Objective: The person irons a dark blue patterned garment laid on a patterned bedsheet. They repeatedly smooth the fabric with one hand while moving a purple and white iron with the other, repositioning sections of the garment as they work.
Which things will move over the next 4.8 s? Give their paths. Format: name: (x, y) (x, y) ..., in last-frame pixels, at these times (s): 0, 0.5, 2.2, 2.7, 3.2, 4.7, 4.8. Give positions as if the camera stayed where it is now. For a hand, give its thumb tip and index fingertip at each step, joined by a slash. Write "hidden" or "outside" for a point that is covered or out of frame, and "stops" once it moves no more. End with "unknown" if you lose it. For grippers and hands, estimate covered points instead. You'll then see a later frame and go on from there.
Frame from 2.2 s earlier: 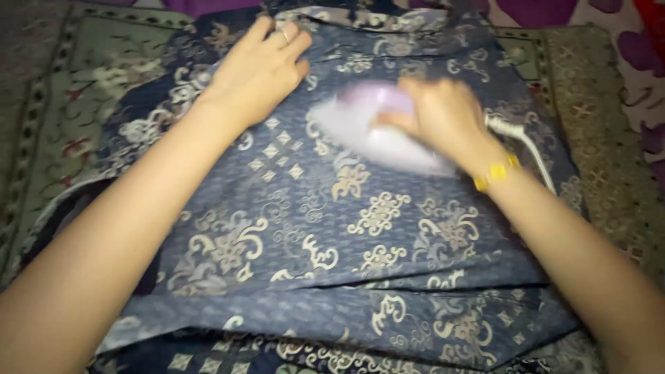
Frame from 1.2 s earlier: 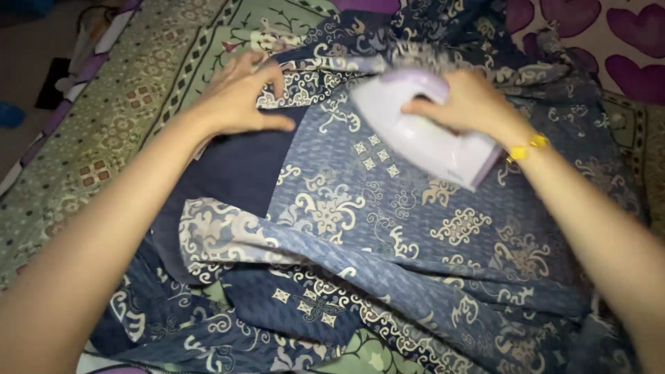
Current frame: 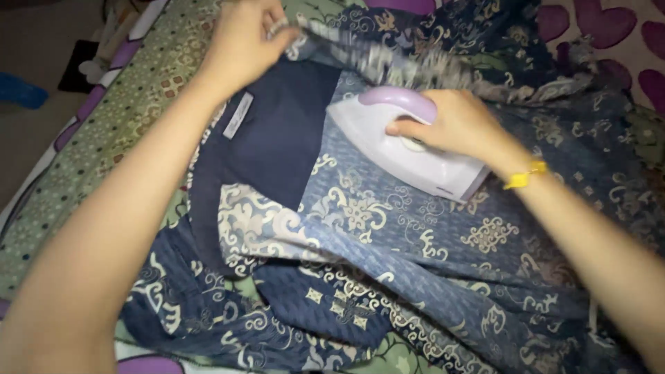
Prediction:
purple and white iron: (405, 141) (365, 104) (532, 168) (588, 205) (657, 219) outside outside
dark blue patterned shirt: (374, 203) (376, 199) hidden (439, 208) (451, 213) (496, 217) (492, 213)
left hand: (294, 33)/(282, 34) (286, 32)/(266, 47) unknown
right hand: (389, 134)/(399, 117) (349, 85)/(381, 73) (532, 143)/(567, 136) (590, 185)/(597, 167) (656, 193)/outside outside outside

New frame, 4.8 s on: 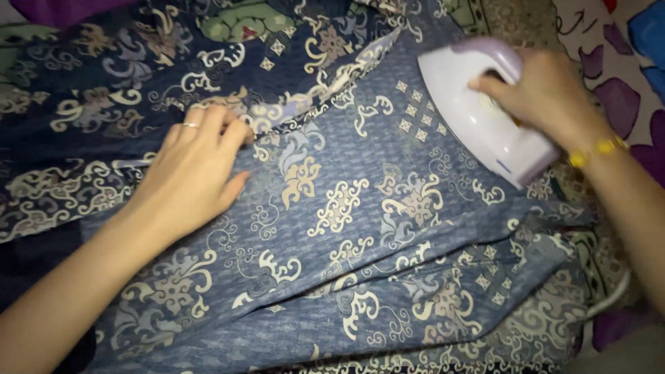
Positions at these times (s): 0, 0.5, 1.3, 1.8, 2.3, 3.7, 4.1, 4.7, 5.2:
purple and white iron: (486, 108) (467, 52) (516, 113) (489, 69) (589, 123) (567, 37) stops
dark blue patterned shirt: (291, 192) (291, 190) (292, 191) (285, 193) (302, 194) (291, 203) (259, 215) (249, 240) (254, 235)
left hand: (248, 178)/(247, 138) (237, 179)/(235, 144) (230, 186)/(232, 149) (226, 189)/(228, 154) (285, 192)/(283, 151) (132, 185)/(139, 155) (112, 201)/(134, 184) (26, 303)/(69, 271) (24, 307)/(47, 288)
right hand: (476, 82)/(492, 62) (461, 16)/(493, 17) (509, 90)/(550, 76) (484, 38)/(526, 37) (596, 84)/(631, 85) (415, 60)/(415, 59) outside/(368, 13) (473, 101)/(468, 94) (524, 166)/(533, 155)

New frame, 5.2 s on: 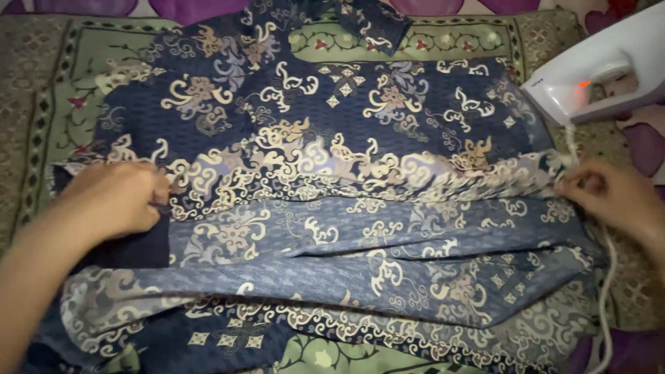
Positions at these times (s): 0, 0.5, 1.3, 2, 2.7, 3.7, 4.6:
dark blue patterned shirt: (317, 197) (327, 182) (331, 174) (330, 172) (334, 169) (389, 170) (379, 165)
left hand: (151, 210)/(164, 204) (298, 77)/(319, 56) (309, 65)/(321, 33) (300, 50)/(303, 37) (332, 75)/(348, 42) (479, 58)/(506, 44) (478, 83)/(484, 68)
right hand: (558, 183)/(568, 175) (488, 87)/(505, 59) (413, 41)/(425, 14) (490, 62)/(480, 59) (461, 69)/(462, 46) (539, 156)/(546, 131) (506, 164)/(506, 130)

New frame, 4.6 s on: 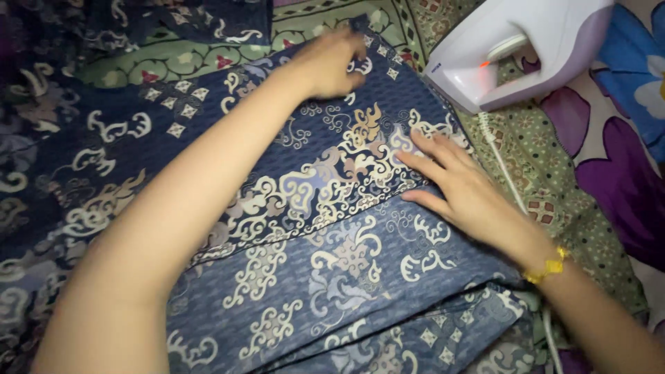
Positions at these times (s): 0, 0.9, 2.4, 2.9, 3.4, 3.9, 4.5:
purple and white iron: (517, 52) (517, 52) (281, 143) (233, 105) (196, 105) (248, 88) (391, 114)
dark blue patterned shirt: (260, 218) (205, 263) (176, 285) (152, 294) (162, 266) (169, 259) (189, 254)
left hand: (362, 76)/(365, 55) (320, 216)/(346, 191) (47, 178)/(41, 216) (47, 199)/outside (18, 146)/(16, 90) (65, 160)/(34, 124) (74, 162)/(42, 122)
right hand: (408, 192)/(399, 148) (452, 184)/(425, 169) (262, 138)/(277, 118) (207, 87)/(232, 70) (156, 82)/(178, 64) (230, 60)/(260, 54) (397, 92)/(412, 92)

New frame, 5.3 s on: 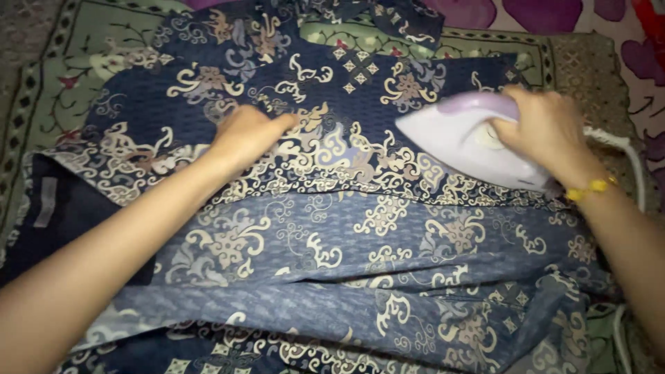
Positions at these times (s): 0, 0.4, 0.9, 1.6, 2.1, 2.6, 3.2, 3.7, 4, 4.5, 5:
purple and white iron: (470, 139) (414, 104) (403, 96) (332, 82) (342, 90) (333, 108) (360, 135) (354, 156) (325, 139) (308, 135) (280, 113)
dark blue patterned shirt: (312, 197) (310, 201) (304, 200) (299, 198) (281, 202) (283, 214) (286, 228) (293, 237) (306, 244) (305, 218) (266, 224)
left hand: (301, 114)/(267, 144) (326, 108)/(295, 104) (289, 111)/(257, 110) (272, 126)/(236, 101) (218, 118)/(215, 118) (243, 189)/(256, 156) (250, 213)/(245, 210) (204, 205)/(201, 207) (164, 165)/(170, 173) (103, 111)/(94, 117) (126, 63)/(124, 75)
right hand: (495, 111)/(499, 106) (444, 75)/(450, 67) (425, 73)/(426, 68) (351, 52)/(354, 44) (352, 59)/(359, 54) (344, 81)/(344, 78) (366, 109)/(364, 105) (374, 138)/(357, 114) (342, 106)/(336, 97) (327, 110)/(323, 96) (295, 84)/(297, 79)

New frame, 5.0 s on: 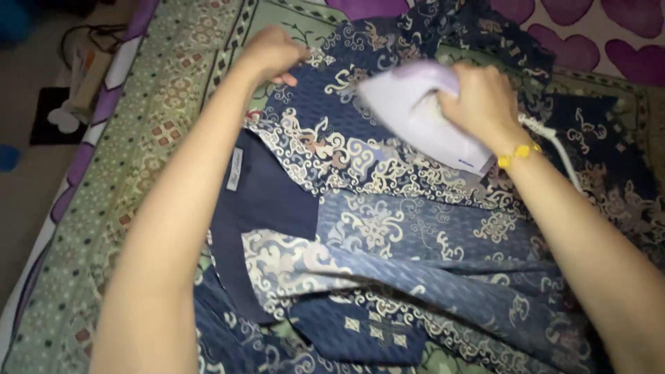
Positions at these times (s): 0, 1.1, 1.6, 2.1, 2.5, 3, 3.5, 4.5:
purple and white iron: (426, 114) (358, 97) (346, 97) (323, 111) (341, 84) (347, 91) (325, 112) (350, 95)
left hand: (313, 54)/(306, 63) (286, 125)/(245, 104) (262, 129)/(214, 121) (251, 138)/(220, 139) (257, 135)/(217, 129) (251, 139)/(205, 132) (238, 150)/(213, 151) (255, 113)/(236, 73)
right hand: (450, 91)/(450, 88) (385, 67)/(391, 60) (364, 69)/(366, 65) (342, 85)/(344, 80) (364, 56)/(372, 48) (367, 65)/(368, 58) (348, 76)/(342, 71) (380, 66)/(381, 62)

